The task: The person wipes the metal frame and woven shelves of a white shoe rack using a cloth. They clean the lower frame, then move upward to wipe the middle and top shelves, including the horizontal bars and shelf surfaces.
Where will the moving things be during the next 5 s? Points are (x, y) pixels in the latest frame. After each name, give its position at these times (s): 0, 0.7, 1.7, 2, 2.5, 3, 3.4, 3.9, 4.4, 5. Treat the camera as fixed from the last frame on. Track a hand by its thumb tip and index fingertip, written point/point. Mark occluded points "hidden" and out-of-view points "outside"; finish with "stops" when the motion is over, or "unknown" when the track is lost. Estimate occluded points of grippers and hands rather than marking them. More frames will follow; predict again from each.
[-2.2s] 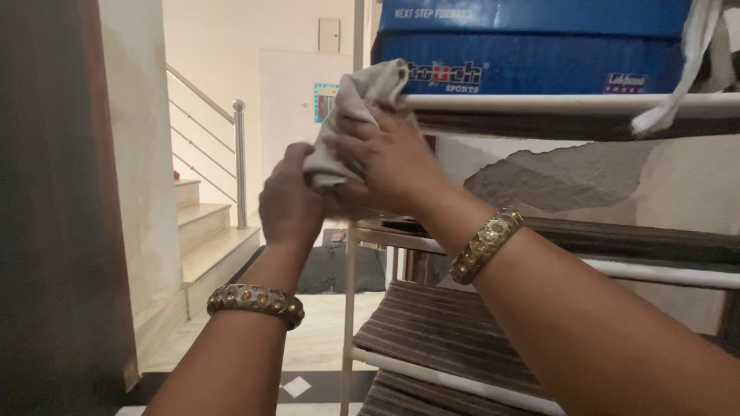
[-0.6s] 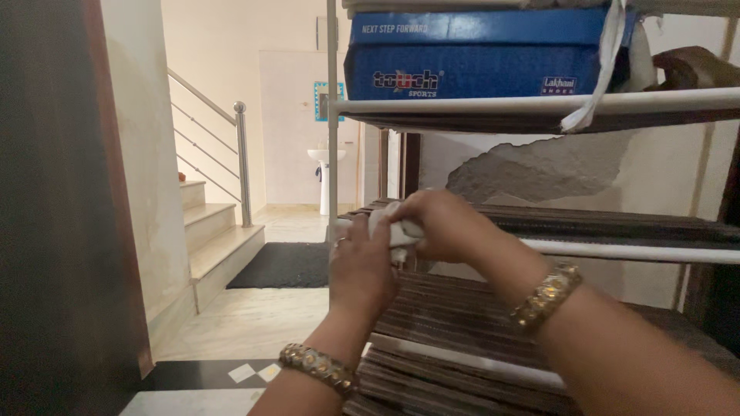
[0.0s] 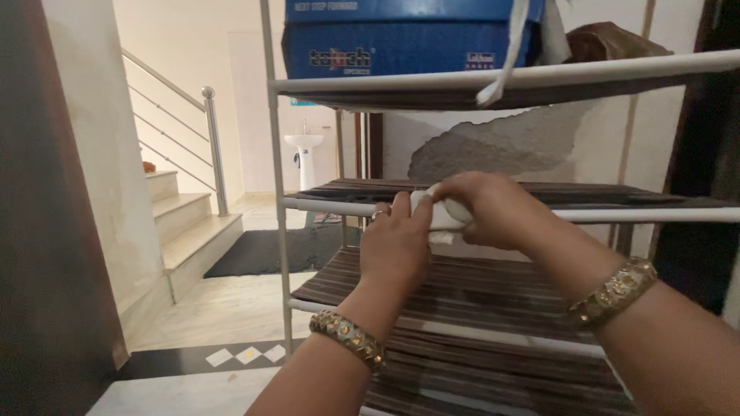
off-white cleaning cloth: (442, 215) (554, 200) (517, 183) (428, 194) (491, 196) (560, 192) (435, 192) (465, 188) (516, 195) (435, 192)
left hand: (418, 241)/(423, 203) (522, 233)/(524, 195) (458, 206)/(422, 210) (468, 226)/(410, 179) (471, 218)/(414, 228) (473, 221)/(414, 235) (466, 216)/(417, 161) (444, 205)/(424, 174) (535, 192)/(489, 187) (401, 200)/(385, 193)
right hand: (467, 237)/(433, 195) (571, 229)/(543, 181) (552, 197)/(560, 193) (447, 213)/(442, 208) (527, 205)/(506, 199) (592, 199)/(608, 199) (437, 197)/(434, 196) (484, 209)/(480, 185) (522, 202)/(506, 180) (502, 212)/(493, 192)

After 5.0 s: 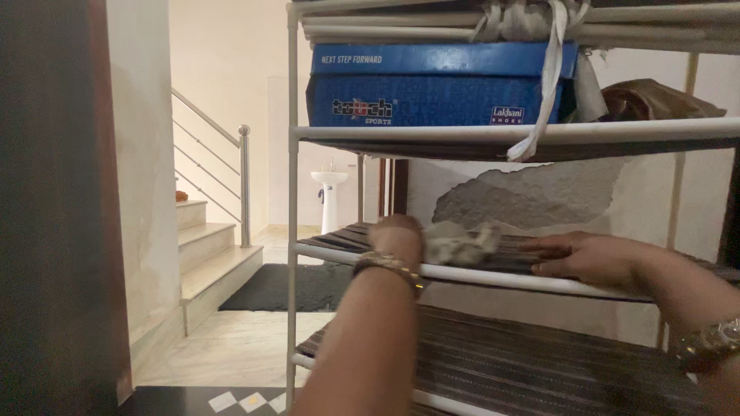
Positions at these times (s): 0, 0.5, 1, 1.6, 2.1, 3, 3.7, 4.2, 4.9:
off-white cleaning cloth: (453, 244) (452, 248) (532, 252) (390, 236) (382, 234) (595, 247) (697, 237) (726, 247) (731, 272)
left hand: (417, 250)/(402, 241) (445, 262)/(429, 256) (524, 268)/(518, 257) (382, 245)/(367, 240) (371, 243)/(350, 246) (608, 265)/(581, 246) (737, 314)/(714, 247) (713, 303)/outside (713, 343)/outside
right hand: (523, 272)/(515, 248) (535, 233)/(535, 221) (541, 225)/(536, 250) (522, 263)/(520, 262) (512, 257)/(525, 264) (612, 231)/(610, 230) outside/(736, 231) outside outside

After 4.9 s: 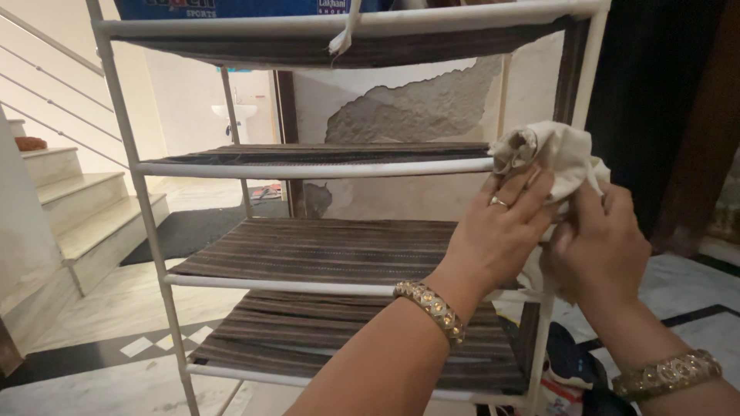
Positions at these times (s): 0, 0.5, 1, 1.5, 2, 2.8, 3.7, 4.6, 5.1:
off-white cleaning cloth: (555, 164) (536, 239) (533, 289) (522, 314) (457, 287) (352, 270) (420, 280) (312, 263) (323, 261)
left hand: (535, 226)/(556, 196) (517, 270)/(539, 238) (520, 284)/(526, 257) (508, 295)/(501, 270) (428, 275)/(408, 268) (311, 298)/(310, 255) (367, 294)/(371, 281) (241, 274)/(250, 265) (267, 273)/(276, 247)
right hand: (570, 221)/(575, 179) (556, 254)/(547, 223) (550, 264)/(529, 234) (533, 282)/(510, 244) (513, 263)/(530, 206) (380, 284)/(394, 249) (405, 294)/(421, 275) (253, 272)/(284, 239) (291, 276)/(285, 267)

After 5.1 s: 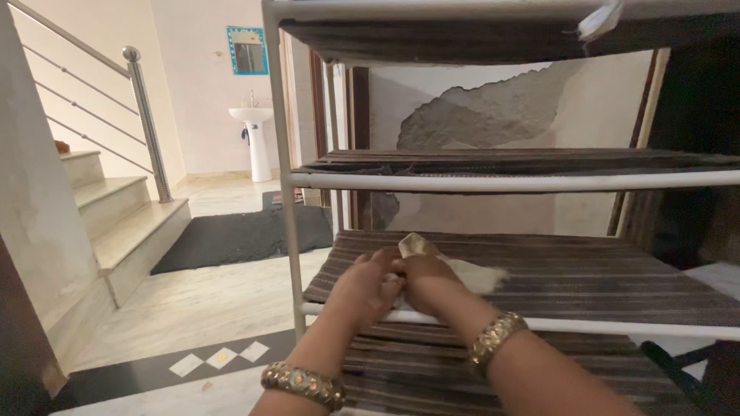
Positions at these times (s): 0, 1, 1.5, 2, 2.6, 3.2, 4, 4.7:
off-white cleaning cloth: (445, 268) (460, 261) (474, 257) (560, 257) (436, 265) (516, 262) (428, 266) (525, 262)
left hand: (397, 281)/(396, 253) (434, 287)/(407, 276) (418, 294)/(397, 271) (418, 289)/(398, 268) (418, 266)/(389, 246) (420, 272)/(388, 271) (418, 267)/(383, 281) (415, 271)/(382, 278)
right hand: (404, 285)/(390, 276) (447, 293)/(450, 287) (490, 258)/(468, 237) (551, 287)/(571, 282) (410, 304)/(407, 285) (540, 284)/(541, 269) (423, 295)/(421, 286) (552, 288)/(563, 274)

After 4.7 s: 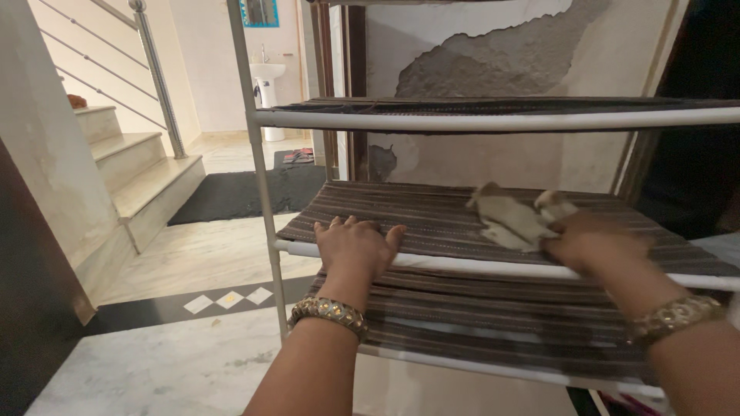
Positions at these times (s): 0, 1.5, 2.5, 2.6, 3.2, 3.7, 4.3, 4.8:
off-white cleaning cloth: (518, 220) (345, 219) (456, 213) (479, 215) (654, 215) (716, 223) (539, 304) (548, 302)
left hand: (400, 225)/(370, 232) (313, 228)/(319, 209) (445, 275)/(431, 215) (467, 274)/(455, 211) (613, 289)/(611, 218) (626, 318)/(672, 265) (546, 342)/(497, 294) (652, 363)/(619, 321)
right hand: (542, 246)/(557, 232) (356, 253)/(335, 224) (497, 265)/(458, 243) (511, 267)/(478, 245) (646, 285)/(635, 253) (661, 302)/(652, 275) (575, 322)/(566, 287) (627, 294)/(615, 273)

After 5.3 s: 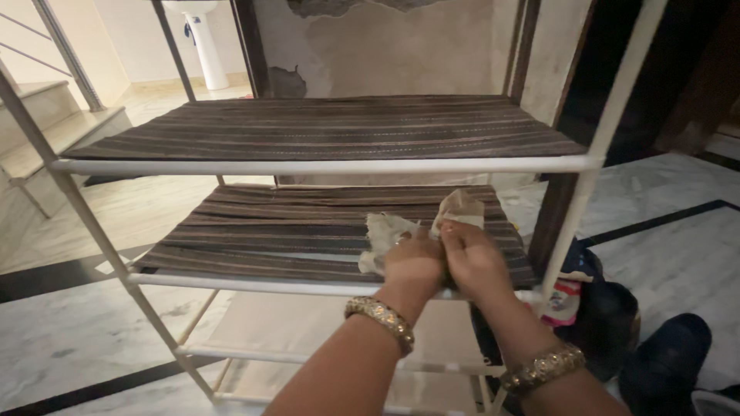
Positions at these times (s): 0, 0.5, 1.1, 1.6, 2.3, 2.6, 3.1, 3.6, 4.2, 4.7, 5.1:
off-white cleaning cloth: (416, 233) (302, 232) (228, 226) (409, 216) (386, 212) (289, 224) (239, 230) (371, 229) (370, 241) (347, 244) (364, 241)
left hand: (442, 261)/(436, 248) (294, 263)/(294, 255) (247, 248)/(238, 248) (443, 243)/(433, 230) (405, 235)/(404, 207) (311, 249)/(304, 233) (244, 252)/(234, 247) (395, 259)/(389, 254) (363, 277)/(352, 228) (311, 268)/(320, 246) (254, 269)/(246, 245)
right hand: (446, 231)/(443, 225) (359, 252)/(360, 247) (353, 243)/(358, 240) (429, 225)/(440, 223) (401, 222)/(400, 226) (366, 231)/(372, 229) (347, 247)/(363, 241) (389, 230)/(393, 225) (420, 256)/(417, 247) (374, 259)/(387, 233) (399, 217)/(411, 197)

